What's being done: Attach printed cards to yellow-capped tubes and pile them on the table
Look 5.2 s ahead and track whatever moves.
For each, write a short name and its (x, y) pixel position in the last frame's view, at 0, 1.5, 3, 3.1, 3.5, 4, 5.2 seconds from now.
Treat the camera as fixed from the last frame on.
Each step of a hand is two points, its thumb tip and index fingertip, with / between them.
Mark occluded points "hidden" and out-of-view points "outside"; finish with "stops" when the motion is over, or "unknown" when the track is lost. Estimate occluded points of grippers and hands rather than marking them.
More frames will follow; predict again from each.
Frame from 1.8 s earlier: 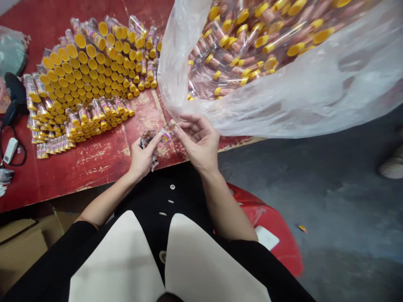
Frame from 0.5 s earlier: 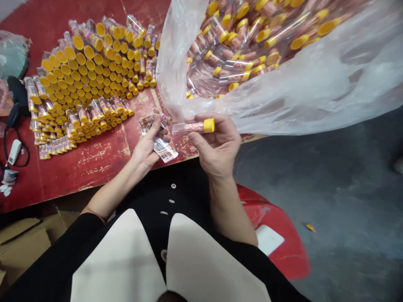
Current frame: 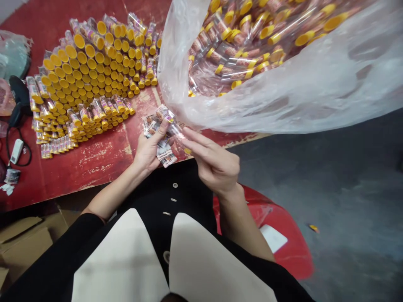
bunch of printed cards: (161, 141) (163, 152) (142, 143) (147, 142) (154, 144) (160, 149) (160, 149)
yellow-capped tube: hidden hidden (208, 79) (177, 124) (183, 123) (187, 127) (174, 137)
left hand: (168, 120)/(167, 122) (182, 147)/(169, 141) (149, 126)/(143, 128) (152, 123)/(147, 126) (154, 118)/(151, 131) (159, 118)/(158, 132) (179, 140)/(170, 139)
right hand: (191, 155)/(183, 140) (185, 145)/(185, 143) (189, 96)/(193, 94) (168, 122)/(174, 118) (167, 122)/(168, 130) (185, 134)/(185, 121) (184, 151)/(179, 135)

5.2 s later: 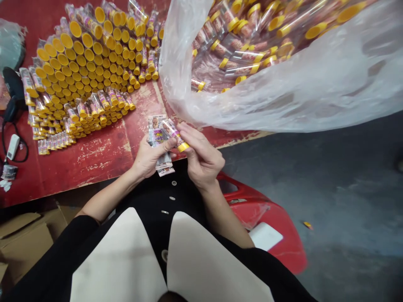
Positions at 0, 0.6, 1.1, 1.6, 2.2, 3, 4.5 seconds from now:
bunch of printed cards: (160, 148) (138, 147) (105, 143) (125, 148) (162, 132) (155, 133) (160, 147)
yellow-capped tube: (175, 135) (146, 134) (96, 110) hidden hidden hidden hidden
yellow-capped tube: hidden hidden hidden hidden (219, 119) (177, 124) (180, 133)
left hand: (181, 139)/(170, 136) (149, 138)/(144, 136) (97, 125)/(102, 124) (123, 136)/(128, 141) (169, 116)/(164, 126) (166, 122)/(160, 125) (172, 118)/(162, 130)
right hand: (185, 150)/(180, 133) (156, 142)/(150, 134) (104, 119)/(95, 109) (195, 90)/(197, 88) (226, 99)/(223, 94) (173, 131)/(171, 132) (193, 146)/(194, 133)

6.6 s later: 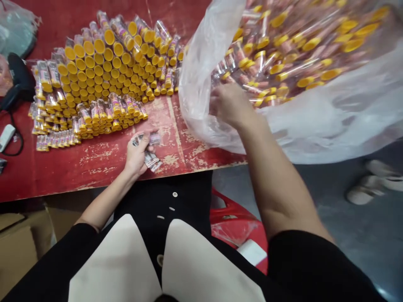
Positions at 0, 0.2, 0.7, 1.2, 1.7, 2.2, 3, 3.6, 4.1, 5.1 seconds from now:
bunch of printed cards: (149, 150) (161, 151) (167, 155) (172, 159) (173, 158) (176, 160) (154, 161) (121, 158) (162, 158) (167, 138)
yellow-capped tube: hidden (204, 126) (211, 160) (209, 151) (205, 149) (202, 151) (167, 141) (109, 108) hidden hidden
left hand: (152, 129)/(150, 134) (170, 127)/(163, 132) (183, 136)/(171, 130) (185, 135)/(172, 146) (185, 130)/(174, 142) (194, 137)/(185, 134) (174, 145)/(165, 127) (110, 132)/(116, 132) (157, 130)/(167, 136) (180, 120)/(169, 117)
right hand: (219, 86)/(218, 94) (189, 128)/(191, 122) (195, 150)/(195, 143) (188, 142)/(190, 140) (202, 158)/(218, 139) (200, 168)/(211, 141) (179, 153)/(177, 144) (117, 119)/(114, 110) (165, 141)/(166, 144) unknown

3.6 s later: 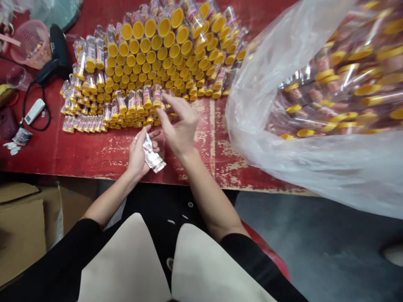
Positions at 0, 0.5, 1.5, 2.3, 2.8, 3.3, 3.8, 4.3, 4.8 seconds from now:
bunch of printed cards: (152, 154) (202, 166) (213, 144) (215, 150) (216, 158) (214, 158) (234, 170) (213, 164) (150, 153)
yellow-capped tube: hidden hidden hidden (283, 170) (269, 164) (280, 165) (270, 163) (239, 152) (145, 96)
left hand: (148, 124)/(152, 125) (208, 133)/(214, 141) (239, 127)/(223, 119) (244, 134)/(225, 124) (238, 134)/(222, 138) (235, 134)/(226, 135) (276, 167)/(248, 156) (249, 160)/(224, 149) (144, 130)/(150, 129)
right hand: (163, 111)/(161, 100) (212, 147)/(211, 151) unknown

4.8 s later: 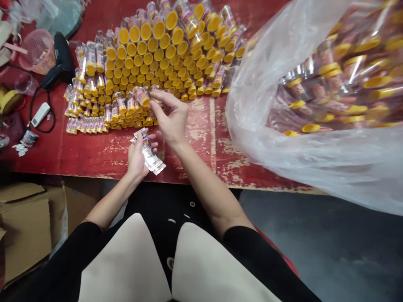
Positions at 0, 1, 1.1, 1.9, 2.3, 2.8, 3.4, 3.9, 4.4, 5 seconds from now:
bunch of printed cards: (149, 153) (195, 158) (196, 156) (217, 164) (218, 172) (225, 175) (235, 183) (205, 171) (188, 187) (170, 204)
yellow-capped tube: hidden hidden (327, 79) (277, 149) (300, 158) (271, 168) (264, 166) (220, 148) (147, 97) hidden
left hand: (142, 130)/(148, 129) (203, 126)/(203, 136) (204, 125)/(204, 134) (242, 134)/(217, 145) (241, 136)/(224, 151) (251, 137)/(233, 155) (277, 163)/(244, 175) (232, 149)/(213, 160) unknown

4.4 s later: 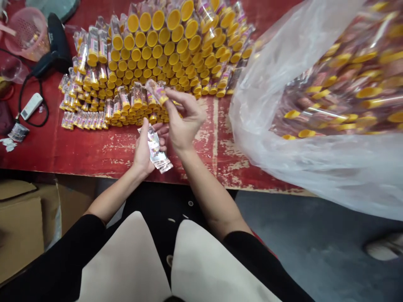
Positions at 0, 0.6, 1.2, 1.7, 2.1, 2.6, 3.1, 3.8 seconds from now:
bunch of printed cards: (196, 190) (176, 207) (234, 151) (236, 161) (215, 159) (227, 164) (228, 167) (230, 180)
yellow-capped tube: hidden hidden hidden (296, 152) (294, 171) (252, 176) (256, 186) (306, 182)
single printed card: hidden (209, 174) (215, 161) (221, 150) (225, 142) (241, 143) (242, 150) (244, 148)
right hand: (169, 105)/(164, 93) (214, 162)/(215, 168) (314, 105)/(319, 98) (287, 156)/(268, 147) (282, 171)/(272, 166) (249, 165)/(241, 167) (269, 187)/(248, 178) (315, 190)/(290, 171)

